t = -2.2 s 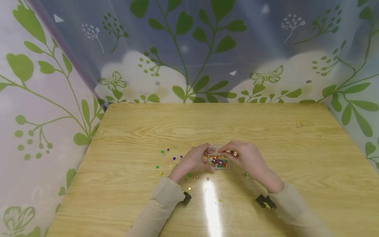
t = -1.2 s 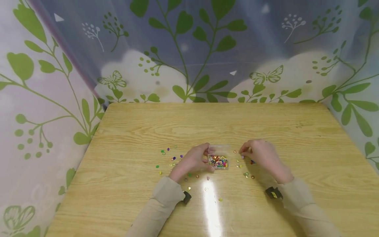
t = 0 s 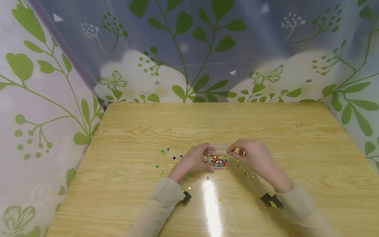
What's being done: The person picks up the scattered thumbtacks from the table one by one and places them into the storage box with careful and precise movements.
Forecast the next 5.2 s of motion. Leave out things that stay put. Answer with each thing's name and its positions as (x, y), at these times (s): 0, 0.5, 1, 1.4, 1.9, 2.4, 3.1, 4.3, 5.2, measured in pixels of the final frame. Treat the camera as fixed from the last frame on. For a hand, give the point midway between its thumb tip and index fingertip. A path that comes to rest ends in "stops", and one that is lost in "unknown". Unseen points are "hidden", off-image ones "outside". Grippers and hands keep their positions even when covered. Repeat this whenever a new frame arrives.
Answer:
copper thumbtack: (234, 152) (234, 152) (234, 150) (233, 151) (234, 154) (218, 158) hidden hidden hidden
blue thumbtack: (252, 161) (252, 161) (252, 161) (252, 161) (252, 161) (252, 161) (252, 161) (238, 160) hidden
right hand: (227, 151) (231, 144) (232, 148) (232, 151) (234, 153) (219, 156) (245, 151) (237, 158) (234, 150)

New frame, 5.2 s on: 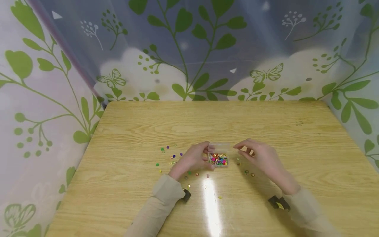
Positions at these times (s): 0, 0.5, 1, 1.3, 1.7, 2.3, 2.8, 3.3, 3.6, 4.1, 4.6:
gold thumbtack: (238, 159) (238, 159) (238, 159) (238, 159) (238, 159) (238, 159) (238, 159) (231, 155) (226, 154) hidden hidden
right hand: (234, 149) (242, 153) (243, 152) (240, 151) (227, 154) (235, 151) (236, 157) (231, 154) (226, 153) (230, 147) (245, 151)

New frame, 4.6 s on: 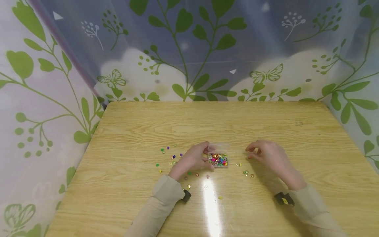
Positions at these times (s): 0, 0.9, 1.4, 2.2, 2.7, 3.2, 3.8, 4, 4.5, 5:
copper thumbtack: (252, 175) (252, 175) (252, 175) (252, 175) (252, 176) (238, 163) (219, 155) hidden hidden hidden
right hand: (245, 151) (238, 155) (225, 155) (244, 166) (248, 171) (237, 161) (219, 154) (225, 152) (236, 161) (238, 161)

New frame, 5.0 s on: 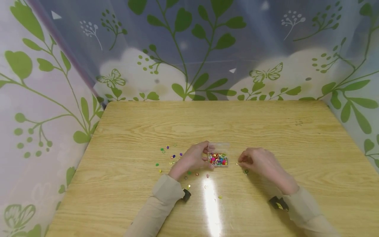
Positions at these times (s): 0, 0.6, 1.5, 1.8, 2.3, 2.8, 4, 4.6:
gold thumbtack: (239, 162) (225, 155) hidden hidden hidden hidden hidden hidden
gold thumbtack: (237, 164) (237, 164) (237, 164) (236, 162) (236, 158) (226, 153) hidden hidden
silver thumbtack: (246, 171) (246, 171) (246, 171) (246, 171) (246, 171) (246, 171) (245, 170) (239, 161)
right hand: (237, 161) (225, 155) (234, 155) (235, 161) (235, 157) (226, 152) (243, 168) (237, 161)

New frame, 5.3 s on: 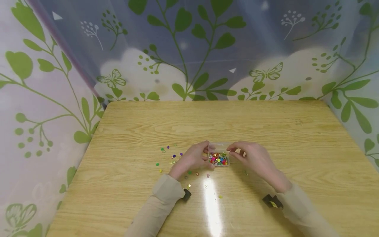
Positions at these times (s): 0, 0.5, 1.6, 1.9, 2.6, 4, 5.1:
green thumbtack: hidden hidden (231, 160) (222, 156) hidden hidden hidden
gold thumbtack: (246, 174) (246, 174) (246, 174) (246, 174) (246, 174) (229, 157) hidden
right hand: (227, 151) (240, 163) (232, 159) (223, 156) (237, 158) (227, 157) (218, 153)

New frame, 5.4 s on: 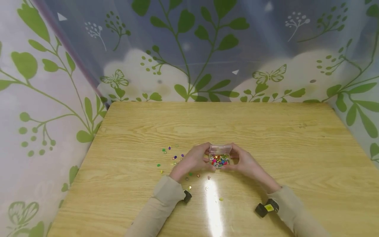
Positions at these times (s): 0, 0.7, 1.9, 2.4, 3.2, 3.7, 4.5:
pale gold thumbtack: (177, 146) hidden (188, 145) (218, 154) hidden hidden hidden
purple thumbtack: (169, 148) (169, 148) (169, 148) (169, 148) (169, 148) (168, 148) (187, 148)
left hand: (214, 159) (186, 133) (190, 145) (216, 153) (180, 136) (171, 144) (188, 147)

